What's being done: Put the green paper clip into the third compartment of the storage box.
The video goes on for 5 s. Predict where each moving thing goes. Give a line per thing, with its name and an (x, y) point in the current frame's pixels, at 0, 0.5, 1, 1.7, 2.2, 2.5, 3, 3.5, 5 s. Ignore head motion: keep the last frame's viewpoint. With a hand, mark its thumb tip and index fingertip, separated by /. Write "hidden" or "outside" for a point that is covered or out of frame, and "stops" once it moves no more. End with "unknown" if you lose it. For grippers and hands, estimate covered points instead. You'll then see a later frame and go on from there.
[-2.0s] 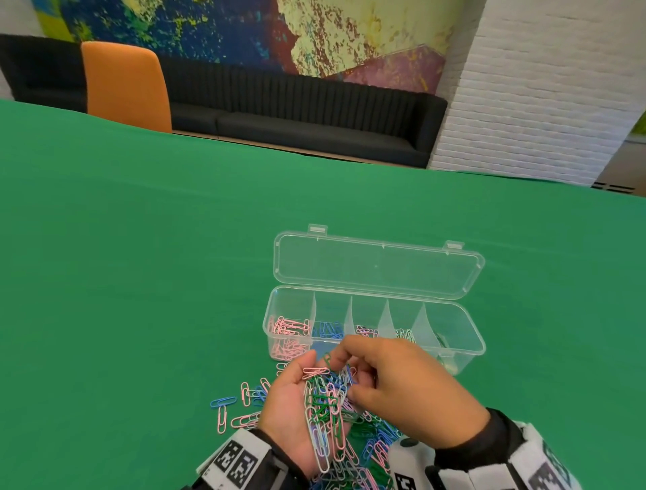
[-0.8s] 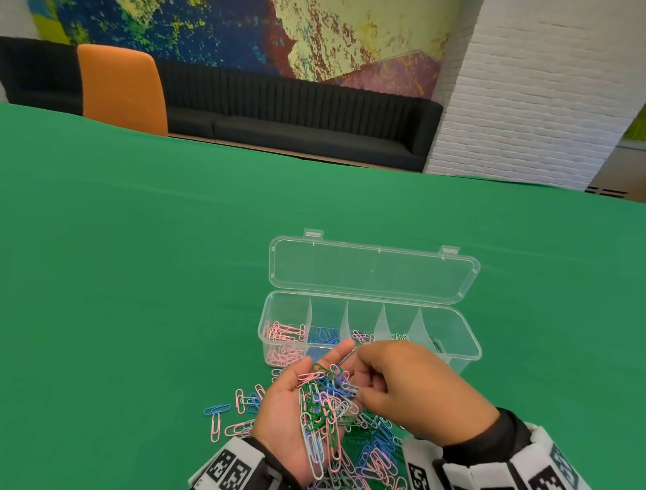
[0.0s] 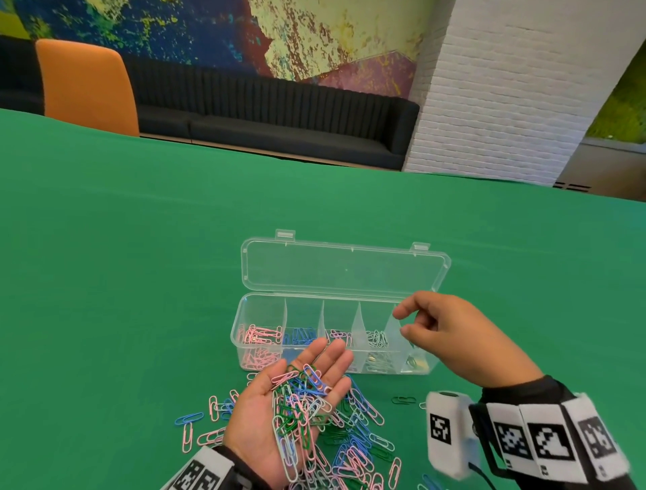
left hand: (296, 351)/(329, 344) (290, 345)/(326, 339) (304, 352)/(328, 336) (294, 345)/(329, 335) (282, 355)/(323, 333) (286, 348)/(323, 331) (295, 352)/(330, 333) (290, 358)/(331, 339) (291, 362)/(334, 344)
right hand: (398, 323)/(392, 317) (325, 374)/(322, 372) (309, 376)/(317, 383) (330, 365)/(333, 373) (316, 385)/(323, 382) (307, 384)/(311, 378) (316, 383)/(328, 387) (330, 378)/(337, 384) (312, 381)/(312, 372)

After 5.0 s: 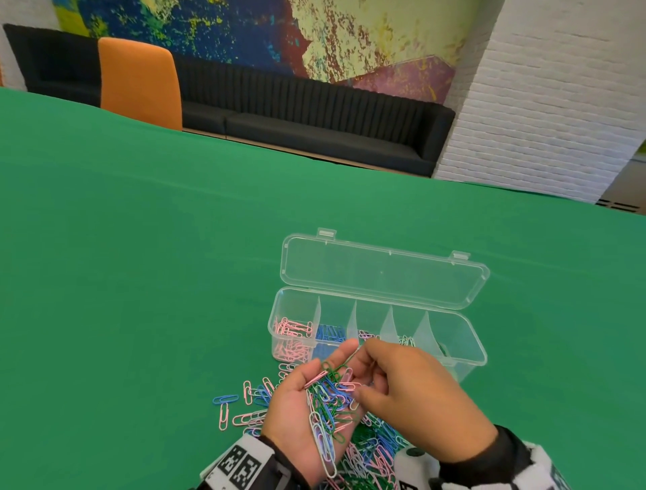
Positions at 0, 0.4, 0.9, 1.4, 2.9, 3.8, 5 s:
handful of colored paper clips: (329, 409) (331, 409) (332, 412) (317, 412) (264, 405) (268, 393) (234, 371)
pale pink paper clip: hidden (355, 383) (421, 331) (359, 324) hidden hidden hidden
left hand: (327, 356)/(369, 344) (330, 358)/(370, 344) (337, 362)/(363, 349) (324, 360)/(331, 362) (260, 333)/(309, 353) (253, 330)/(315, 345) (214, 328)/(248, 319)
right hand: (346, 377)/(347, 369) (357, 381)/(369, 389) (421, 339)/(429, 346) (360, 330)/(367, 337) (259, 384)/(265, 375) (282, 368)/(286, 376) (305, 313)/(299, 297)

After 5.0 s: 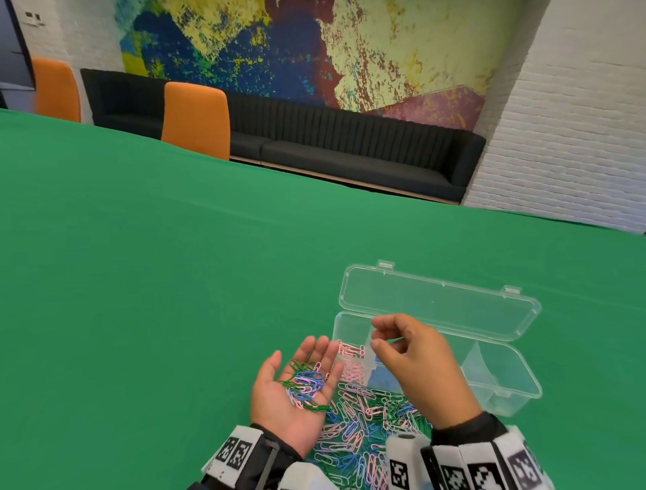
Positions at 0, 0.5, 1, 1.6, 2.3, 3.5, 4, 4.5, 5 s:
handful of colored paper clips: (305, 386) (314, 383) (313, 388) (318, 385) (319, 387) (317, 394) (314, 407) (308, 407) (317, 396)
left hand: (286, 345)/(317, 339) (299, 341)/(337, 332) (302, 347)/(342, 339) (296, 343)/(344, 337) (320, 358)/(342, 328) (341, 384)/(353, 340) (337, 361)/(357, 340) (306, 366)/(315, 345) (333, 392)/(344, 332)
right hand: (370, 337)/(366, 322) (329, 413)/(327, 401) (313, 414)/(321, 407) (337, 395)/(349, 407) (322, 390)/(332, 401) (319, 396)/(329, 403) (319, 401)/(300, 388) (322, 398)/(306, 391) (321, 390)/(311, 372)

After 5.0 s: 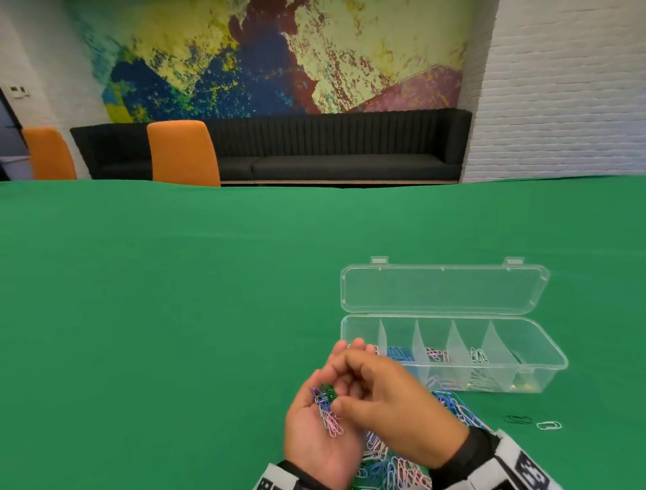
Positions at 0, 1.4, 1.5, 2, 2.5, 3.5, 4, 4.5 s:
handful of colored paper clips: (327, 409) (415, 417) (429, 424) (429, 430) (427, 433) (416, 421) (412, 418) (409, 417)
left hand: (339, 404)/(347, 337) (389, 358)/(422, 337) (418, 379)/(464, 366) (417, 376)/(467, 382) (406, 373)/(459, 384) (383, 369)/(433, 362) (401, 360)/(419, 356) (373, 364)/(387, 349)
right hand: (332, 402)/(316, 386) (558, 286)/(558, 286) (533, 308)/(533, 306) (441, 413)/(433, 394) (439, 421)/(445, 411) (424, 404)/(423, 389) (427, 399)/(439, 403) (424, 399)/(427, 396)

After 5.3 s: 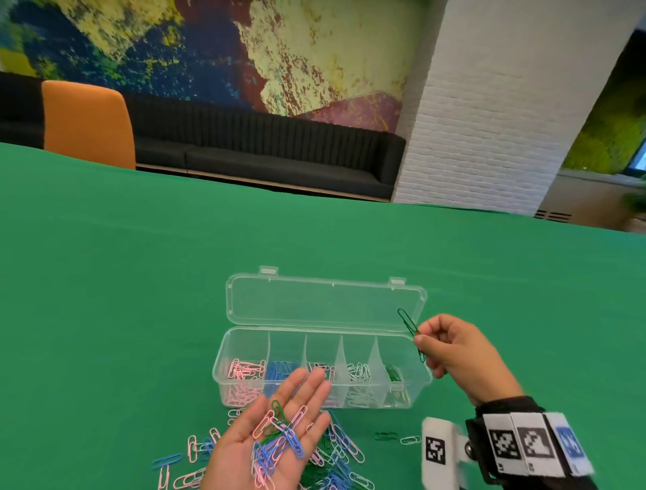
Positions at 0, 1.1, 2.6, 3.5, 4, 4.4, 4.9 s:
handful of colored paper clips: (276, 443) (280, 463) (279, 456) (275, 448) (280, 448) stops
pink paper clip: (298, 416) hidden (323, 418) (315, 412) (320, 412) stops
left hand: (258, 383)/(288, 357) (251, 384)/(277, 365) (265, 386)/(295, 361) (267, 381)/(305, 353) (253, 380)/(278, 353) (260, 381)/(286, 350) (272, 382)/(309, 348)
right hand: (415, 341)/(419, 341) (286, 420)/(300, 429) (403, 333)/(403, 344) (410, 355)/(398, 358) (403, 369)/(404, 366) (404, 367)/(404, 365) (418, 360)/(393, 362)

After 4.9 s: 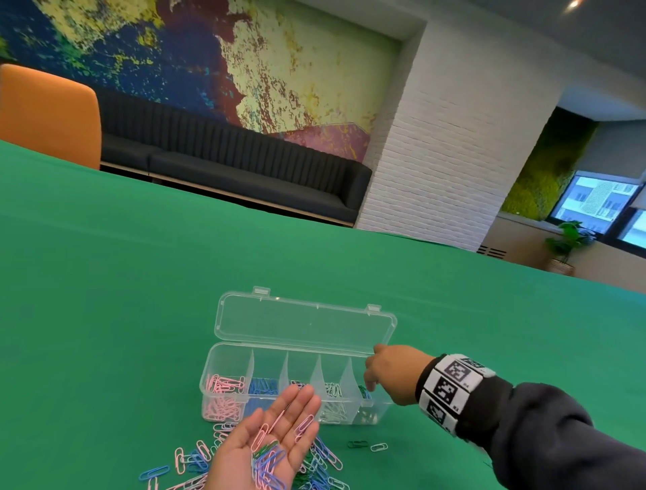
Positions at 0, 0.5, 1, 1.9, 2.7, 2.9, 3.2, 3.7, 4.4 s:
handful of colored paper clips: (270, 459) (269, 458) (267, 461) (267, 460) (257, 454) (198, 410) (214, 427) (252, 454) (250, 458)
pink paper clip: (305, 424) (303, 426) (302, 426) (302, 426) (290, 419) (232, 370) (249, 386) (292, 421) (294, 423)
left hand: (261, 395)/(296, 364) (256, 396)/(286, 367) (260, 397)/(295, 365) (251, 395)/(277, 366) (254, 401)/(291, 396) (200, 356)/(227, 336) (209, 411)/(246, 354) (259, 397)/(294, 386) (273, 398)/(291, 389)
right hand: (387, 377)/(365, 378) (400, 397)/(366, 393) (392, 393)/(370, 394) (402, 381)/(384, 383) (340, 357)/(339, 352) (294, 357)/(300, 349) (307, 365)/(306, 356) (299, 417)/(294, 409) (301, 428)/(306, 429)

